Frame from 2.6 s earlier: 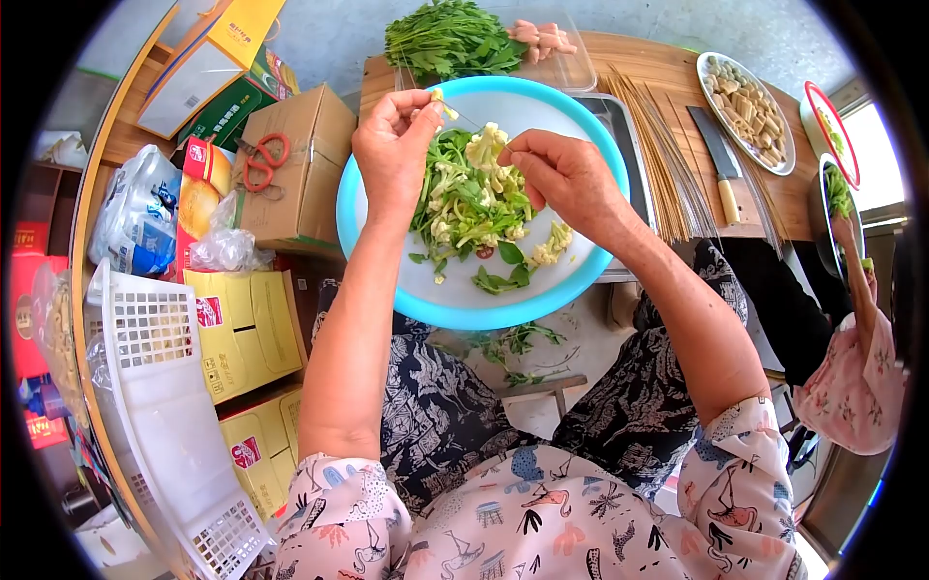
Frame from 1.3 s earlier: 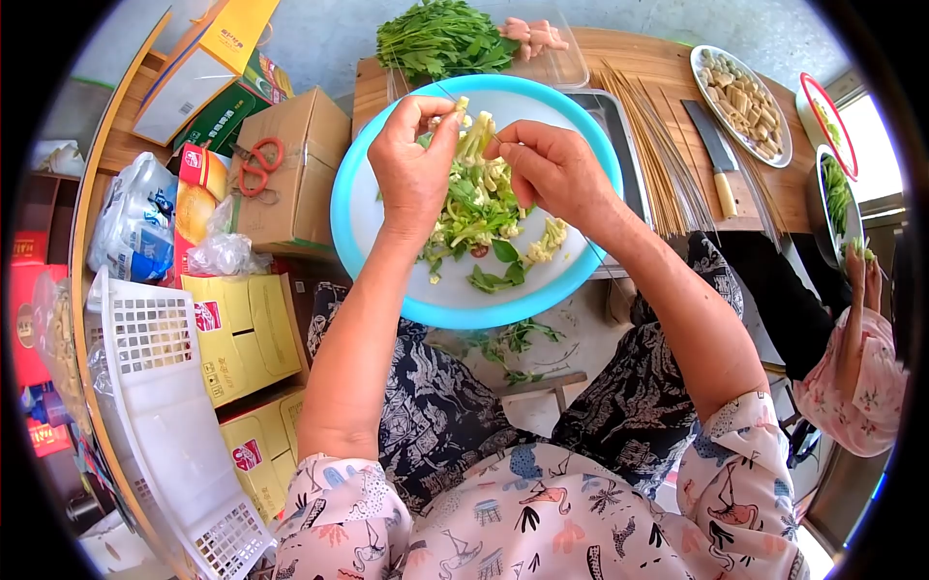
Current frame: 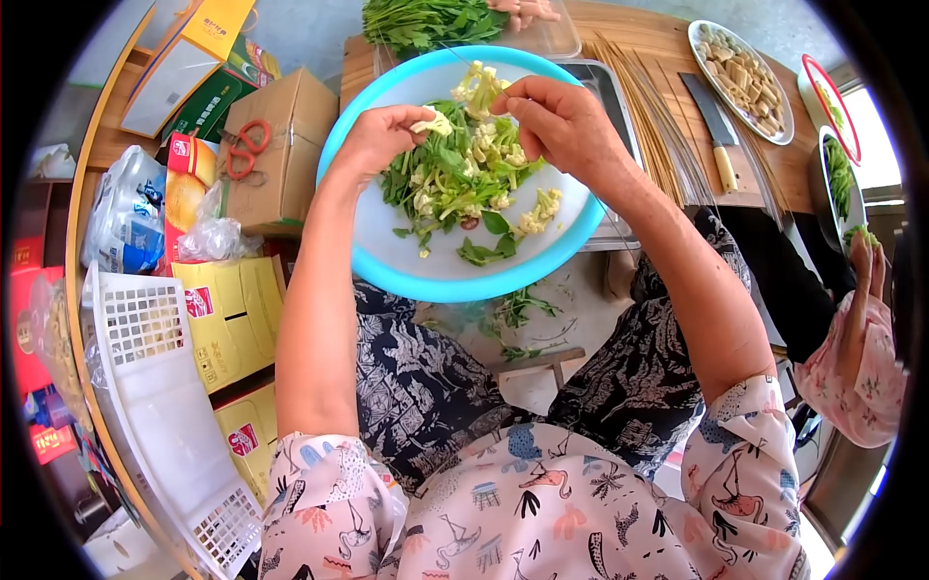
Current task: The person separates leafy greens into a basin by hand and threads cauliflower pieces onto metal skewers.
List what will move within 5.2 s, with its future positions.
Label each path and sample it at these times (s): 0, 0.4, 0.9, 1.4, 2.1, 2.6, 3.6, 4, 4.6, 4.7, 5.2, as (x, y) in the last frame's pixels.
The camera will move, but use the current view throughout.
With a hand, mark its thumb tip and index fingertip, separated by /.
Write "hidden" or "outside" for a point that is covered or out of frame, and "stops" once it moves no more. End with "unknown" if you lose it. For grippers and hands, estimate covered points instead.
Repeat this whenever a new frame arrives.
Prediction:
metal skewer with cauliflower: (478, 91) (464, 100) (455, 111) (456, 107) (458, 107) (458, 108) (462, 114) (458, 113) (457, 118) (456, 118) (448, 119)
cauliflower floret: (433, 123) (414, 105) (409, 95) (409, 94) (397, 96) (396, 97) (398, 103) (395, 102) (395, 117) stops
left hand: (417, 137)/(432, 118) (410, 95)/(417, 90) (407, 82)/(399, 71) (402, 78)/(403, 71) (393, 83)/(390, 76) (393, 83)/(392, 77) (398, 92)/(396, 87) (394, 87)/(395, 80) (401, 99)/(406, 97) stops
right hand: (514, 105)/(502, 117) (499, 117)/(489, 129) (487, 125)/(480, 138) (492, 125)/(483, 137) (494, 126)/(484, 136) (493, 129)/(484, 138) (498, 130)/(492, 135) (497, 130)/(488, 137) (495, 135)/(489, 138) (494, 136)/(489, 140) (488, 132)/(478, 143)

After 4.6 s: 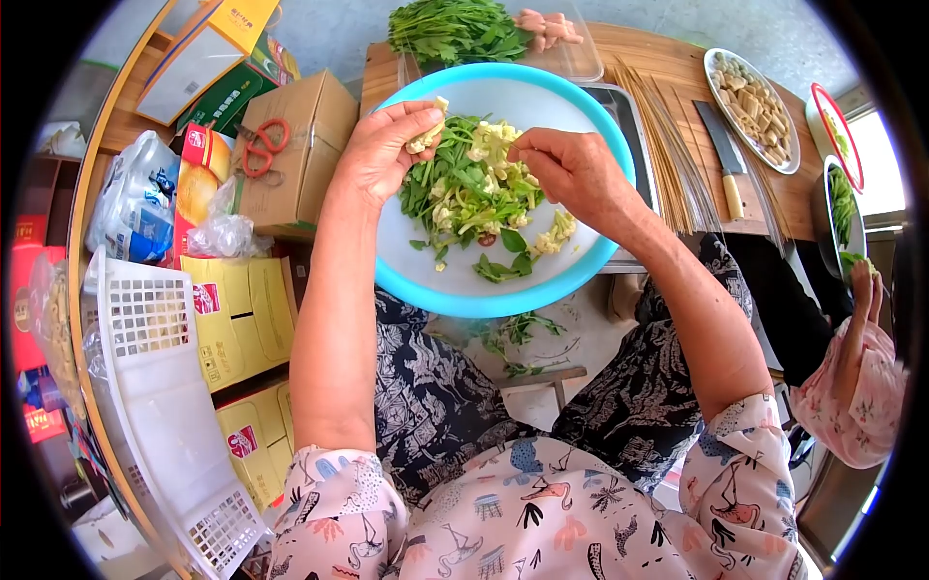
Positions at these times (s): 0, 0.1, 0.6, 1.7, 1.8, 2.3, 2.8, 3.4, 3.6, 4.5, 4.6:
metal skewer with cauliflower: (492, 136) (491, 136) (484, 137) (480, 140) (482, 140) (494, 143) (515, 121) (526, 119) stops
cauliflower floret: (428, 129) (428, 131) (429, 129) (451, 143) (456, 142) (471, 129) (491, 120) (508, 114) stops
left hand: (436, 112)/(439, 110) (438, 114)/(440, 112) (436, 108)/(439, 108) (458, 124)/(460, 123) (464, 126)/(467, 123) (482, 142)/(486, 119) (466, 127)/(473, 111) (447, 218)/(449, 209) (451, 215)/(446, 209) (460, 186)/(468, 170) (447, 161)/(447, 149)
right hand: (529, 156)/(521, 159) (527, 157)/(521, 160) (522, 153)/(510, 163) (520, 156)/(509, 167) (516, 153)/(506, 166) (529, 149)/(509, 168) (557, 130)/(543, 146) (569, 129)/(555, 145) (566, 130)/(552, 146) (561, 134)/(544, 148) (562, 132)/(545, 142)

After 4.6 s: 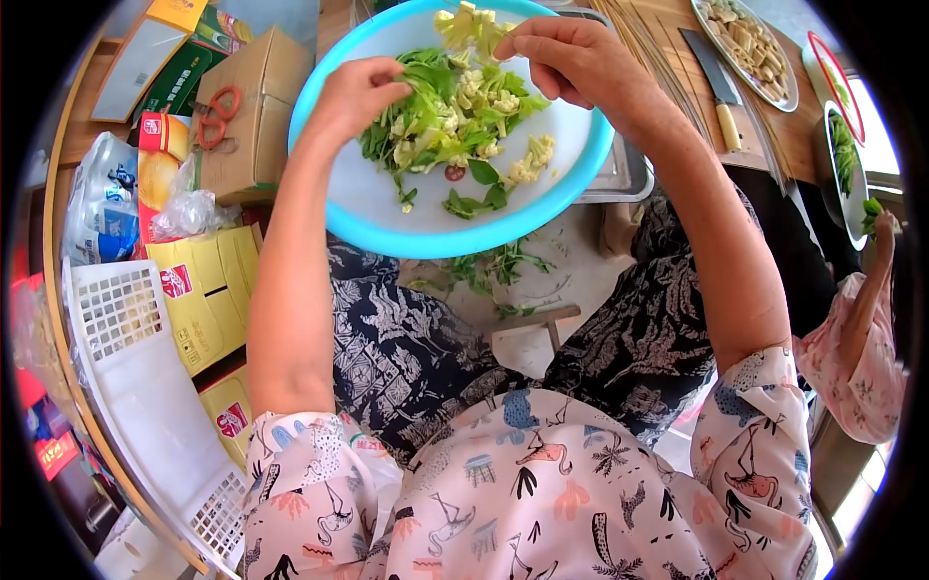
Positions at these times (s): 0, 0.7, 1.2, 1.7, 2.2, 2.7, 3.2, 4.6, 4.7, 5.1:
metal skewer with cauliflower: (473, 30) (471, 26) (437, 43) (433, 47) (432, 47) (431, 48) (430, 51) (428, 60) stops
cauliflower floret: (453, 25) (449, 21) (415, 41) (410, 45) (409, 46) (408, 47) (410, 50) hidden hidden hidden
cauliflower floret: hidden (417, 82) (372, 43) (374, 45) (373, 45) (372, 46) (376, 51) (380, 56) (392, 57) (388, 59)
left hand: (400, 95)/(399, 83) (406, 92)/(403, 84) (364, 31)/(367, 25) (360, 24)/(371, 19) (362, 25)/(372, 19) (365, 23)/(376, 19) (373, 29)/(381, 22) (388, 38)/(405, 37) (393, 41)/(409, 40) (410, 50)/(421, 42)
right hand: (517, 41)/(500, 56) (518, 39)/(502, 57) (493, 56)/(481, 77) (488, 57)/(476, 79) unknown

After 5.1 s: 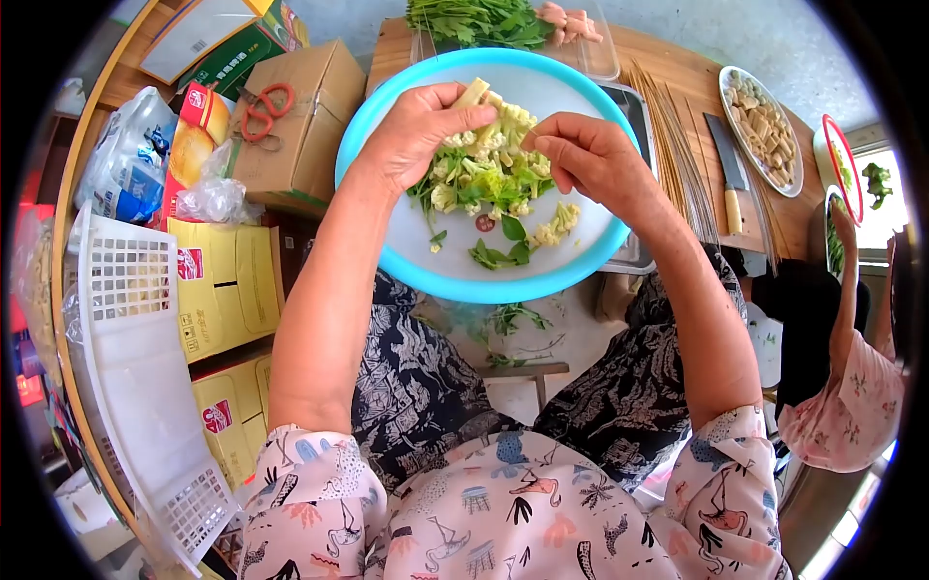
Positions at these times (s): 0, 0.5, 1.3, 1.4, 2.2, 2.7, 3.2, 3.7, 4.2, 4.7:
metal skewer with cauliflower: (504, 123) (505, 132) (512, 125) (521, 108) (549, 93) (540, 85) (514, 110) stops
cauliflower floret: (467, 112) (459, 122) (474, 115) (488, 98) (521, 85) (515, 73) (486, 103) stops
cauliflower floret: hidden hidden hidden hidden (482, 171) (462, 95) (453, 79) (464, 75) stops
left hand: (491, 110)/(497, 102) (496, 124)/(499, 115) (482, 100)/(500, 98) (456, 83)/(475, 83) (461, 170)/(465, 158) (449, 91)/(451, 76) (449, 79)/(441, 66) (464, 79)/(447, 67) stops
right hand: (542, 140)/(532, 154) (546, 145)/(540, 149) (545, 134)/(536, 145) (557, 123)/(546, 132) (588, 115)/(570, 122) (580, 114)/(565, 120) (555, 137)/(539, 144) stops

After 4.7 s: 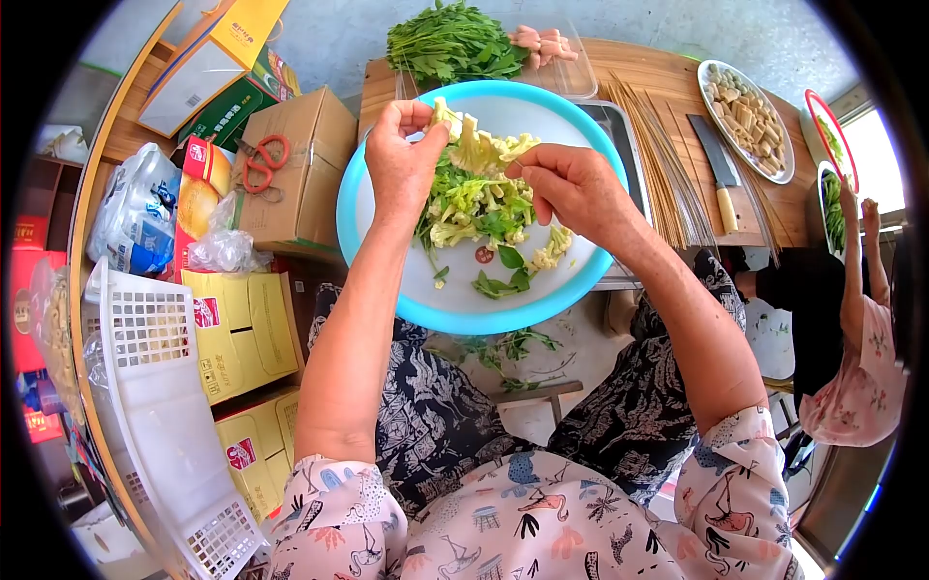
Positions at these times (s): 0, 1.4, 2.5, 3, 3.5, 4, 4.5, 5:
metal skewer with cauliflower: (489, 149) (468, 121) (466, 122) (436, 131) (465, 119) (699, 88) (699, 171) (646, 174)
cauliflower floret: (447, 120) (450, 104) (419, 109) (389, 109) (412, 103) (590, 40) (651, 132) (621, 146)
left hand: (445, 125)/(429, 113) (421, 93)/(461, 87) (426, 101)/(426, 95) (369, 106)/(385, 100) (375, 101)/(398, 100) (419, 107)/(433, 103) (435, 115)/(443, 107) (450, 117)/(458, 109)
right hand: (531, 173)/(517, 182) (535, 140)/(507, 155) (516, 162)/(498, 175) (511, 178)/(502, 179) (513, 175)/(511, 178) (630, 149)/(618, 146) (670, 197)/(657, 196) (628, 207)/(620, 211)

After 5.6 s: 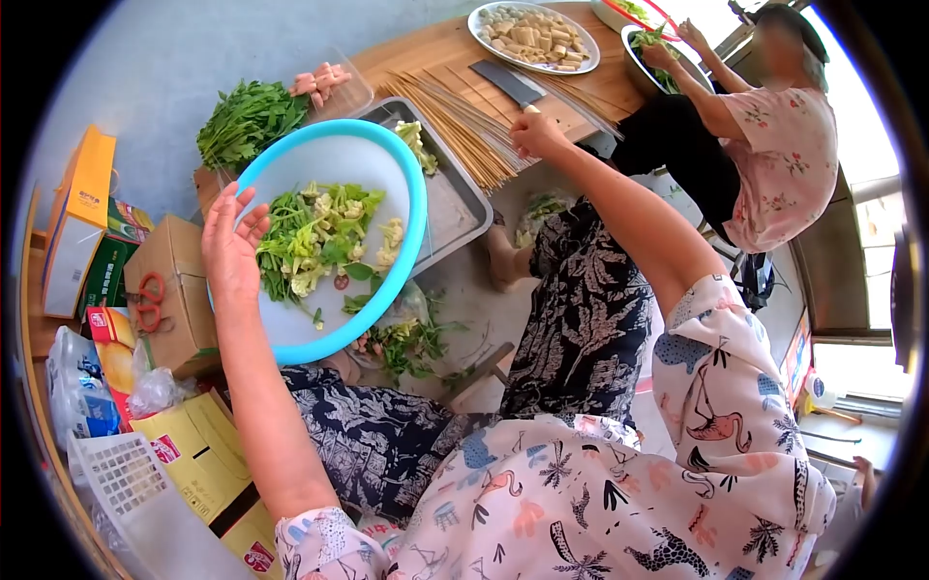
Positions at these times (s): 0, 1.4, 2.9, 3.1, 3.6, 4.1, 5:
blue-rimmed plastic basin: (319, 241) (319, 241) (319, 241) (333, 230) (287, 267) (292, 256) (280, 316)
bare metal skewer: hidden (498, 139) (475, 132) (440, 100) (390, 158) (441, 246) (458, 367)
rectangular metal tray: (440, 196) (440, 196) (444, 218) (400, 218) stops
left hand: (229, 198)/(238, 187) (185, 256)/(189, 244) (240, 291)/(252, 286) (238, 278)/(245, 269) (211, 321)/(205, 308) (203, 319)/(186, 309) (346, 330)/(365, 316)
right hand: (512, 138)/(512, 140) (513, 157)/(514, 164) (492, 164)/(492, 167) (471, 163)/(474, 166) (416, 199)/(416, 204) (474, 264)/(476, 272) (486, 384)/(471, 390)

